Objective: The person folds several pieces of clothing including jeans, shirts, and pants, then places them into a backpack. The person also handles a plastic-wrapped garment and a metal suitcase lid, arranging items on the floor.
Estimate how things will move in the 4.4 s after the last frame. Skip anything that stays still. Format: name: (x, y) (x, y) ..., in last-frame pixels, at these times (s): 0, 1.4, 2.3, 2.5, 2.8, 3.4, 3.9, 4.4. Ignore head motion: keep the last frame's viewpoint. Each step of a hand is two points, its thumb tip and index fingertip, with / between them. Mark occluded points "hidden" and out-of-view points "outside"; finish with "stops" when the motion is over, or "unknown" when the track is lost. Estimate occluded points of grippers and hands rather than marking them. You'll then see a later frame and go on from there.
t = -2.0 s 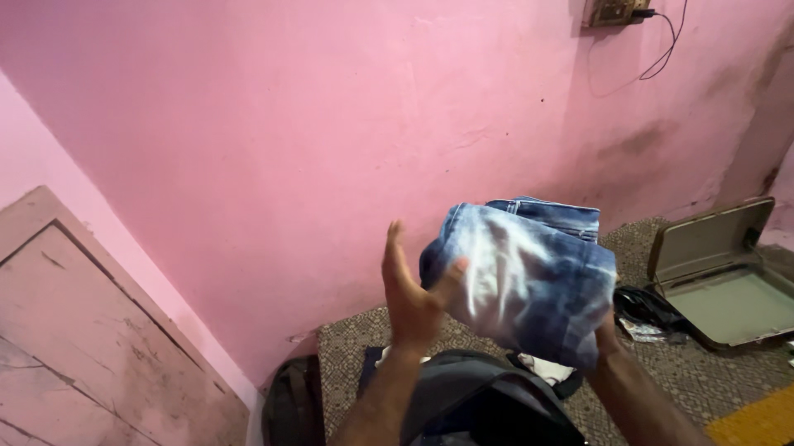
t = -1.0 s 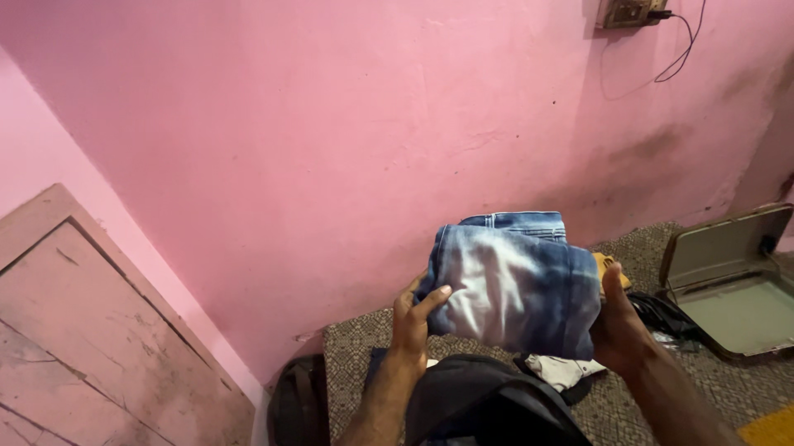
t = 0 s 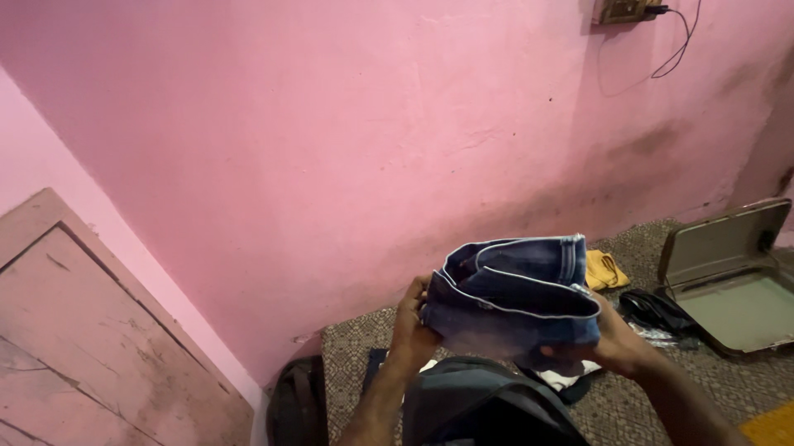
folded faded blue jeans: (514, 297) (486, 297) (484, 302) (489, 282) (500, 270) (475, 291) (467, 290) (466, 292)
left hand: (460, 311)/(448, 282) (445, 310)/(453, 292) (430, 305)/(449, 299) (428, 287)/(424, 276) (477, 299)/(462, 277) (451, 296)/(480, 292) (429, 303)/(460, 290) (494, 336)/(491, 303)
right hand: (548, 351)/(543, 304) (552, 277)/(550, 256) (554, 287)/(538, 279) (556, 279)/(553, 256) (534, 287)/(552, 249) (472, 364)/(499, 305) (484, 344)/(486, 291) (480, 374)/(517, 282)

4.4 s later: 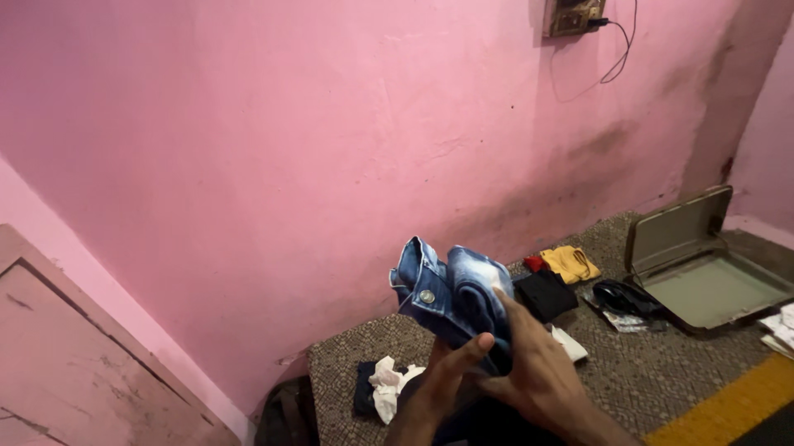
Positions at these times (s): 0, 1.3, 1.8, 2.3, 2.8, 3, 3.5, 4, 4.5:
folded faded blue jeans: (454, 300) (652, 305) (758, 302) (707, 320) (610, 289) (582, 297) (527, 337) (470, 307) (453, 304)
left hand: (484, 340)/(479, 308) (581, 309)/(578, 295) (717, 313)/(682, 302) (671, 333)/(658, 331) (576, 300)/(569, 302) (550, 308)/(543, 310) (504, 356)/(494, 358) (455, 326)/(448, 327) (463, 320)/(445, 315)
right hand: (476, 380)/(501, 286) (734, 323)/(697, 325) outside (765, 318)/(745, 318) (663, 299)/(642, 285) (630, 313)/(613, 297) (562, 340)/(552, 325) (496, 308)/(492, 295) (480, 323)/(471, 305)

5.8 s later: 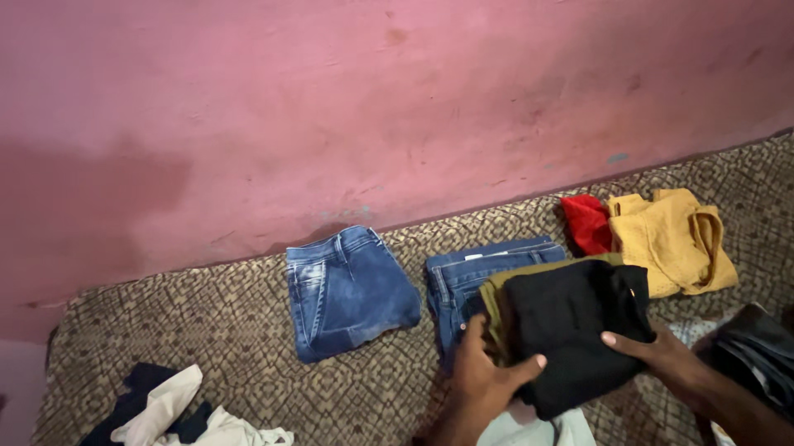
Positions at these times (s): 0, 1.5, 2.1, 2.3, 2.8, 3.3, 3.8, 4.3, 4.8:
stack of folded black, olive and denim pants: (552, 325) (472, 232) (489, 241) stops
stack of folded shirts with white polo on top: (540, 430) (540, 430) (540, 430) (540, 430) outside outside outside stops
left hand: (542, 361)/(493, 318) (459, 258)/(406, 222) (438, 374)/(398, 346) outside/(440, 445) outside outside outside unknown
right hand: (609, 337)/(610, 322) (496, 230)/(531, 206) (573, 313)/(606, 290) (565, 435)/(577, 422) outside/(535, 439) outside/(564, 418) outside unknown

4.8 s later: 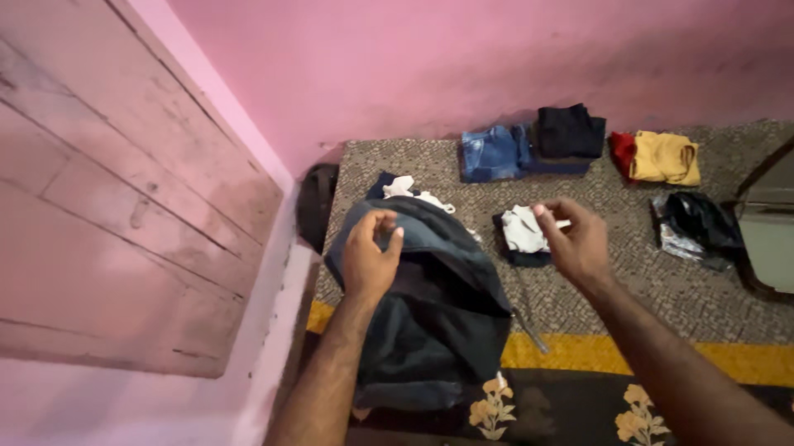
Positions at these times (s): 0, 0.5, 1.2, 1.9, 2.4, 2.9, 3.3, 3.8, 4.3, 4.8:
plastic-wrapped white patterned shirt: hidden (397, 298) (398, 329) (404, 329) (371, 270) (375, 212) (427, 162) (456, 124) (480, 108) (465, 119)
left hand: (401, 230)/(393, 216) (394, 335)/(409, 339) (391, 314)/(381, 282) (399, 312)/(399, 301) (356, 276)/(374, 251) (334, 176)/(374, 179) (327, 41)/(308, 1) (383, 129)/(395, 116) (395, 142)/(347, 52) (414, 146)/(428, 99)
right hand: (535, 211)/(536, 212) (441, 276)/(432, 253) (446, 305)/(440, 293) (440, 330)/(450, 319) (413, 285)/(417, 240) (408, 222)/(422, 161) (485, 159)/(490, 133) (527, 148)/(537, 140) (516, 120)/(518, 121) (494, 124)/(489, 129)

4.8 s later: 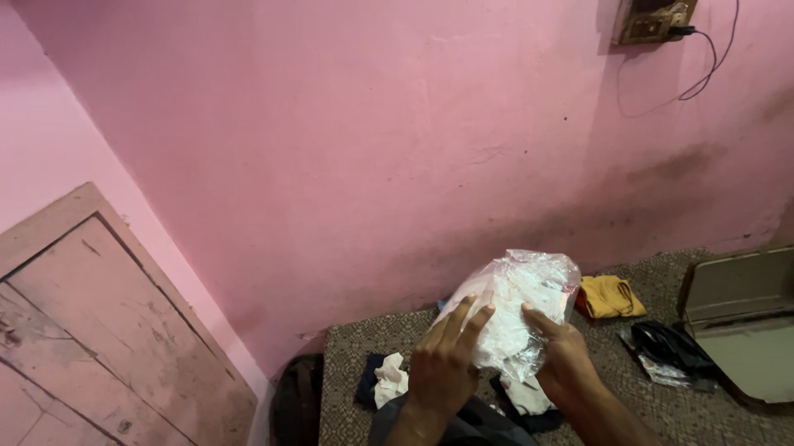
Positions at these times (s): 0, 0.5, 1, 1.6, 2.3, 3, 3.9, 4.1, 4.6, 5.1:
plastic-wrapped white patterned shirt: (511, 312) (477, 312) (485, 322) (460, 285) (486, 292) (478, 314) (487, 321) (489, 321) (519, 296) (505, 297)
left hand: (475, 343)/(486, 305) (450, 313)/(435, 296) (446, 316)/(439, 304) (417, 314)/(410, 303) (395, 336)/(412, 317) (431, 337)/(427, 340) (437, 346)/(448, 321) (441, 347)/(448, 322) (460, 346)/(421, 299) (487, 386)/(501, 319)
right hand: (530, 310)/(517, 310) (538, 301)/(545, 286) (530, 320)/(537, 298) (539, 322)/(513, 308) (526, 335)/(524, 316) (526, 342)/(526, 326) (537, 345)/(518, 349) (538, 346)/(521, 348) (533, 337)/(540, 319) (523, 337)/(521, 324)

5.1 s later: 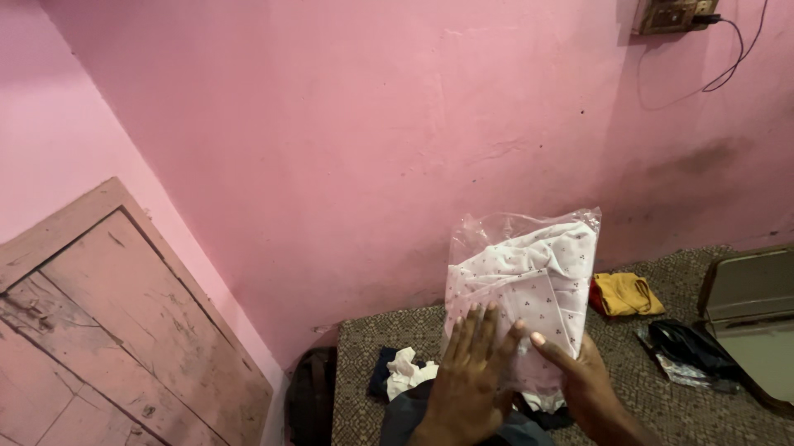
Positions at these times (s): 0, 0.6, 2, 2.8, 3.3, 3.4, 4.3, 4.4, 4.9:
plastic-wrapped white patterned shirt: (522, 301) (515, 305) (532, 326) (526, 345) (530, 352) (532, 354) (716, 354) (733, 358) (730, 351)
left hand: (503, 391)/(518, 324) (494, 354)/(468, 307) (433, 324)/(440, 304) (464, 348)/(466, 328) (463, 353)/(465, 330) (466, 352)/(469, 333) (658, 365)/(643, 349) (667, 362)/(658, 349) (663, 351)/(657, 345)
right hand: (540, 343)/(538, 329) (579, 337)/(535, 305) (565, 350)/(565, 341) (561, 367)/(563, 346) (567, 380)/(572, 356) (572, 382)/(576, 359) outside/(793, 357) outside outside

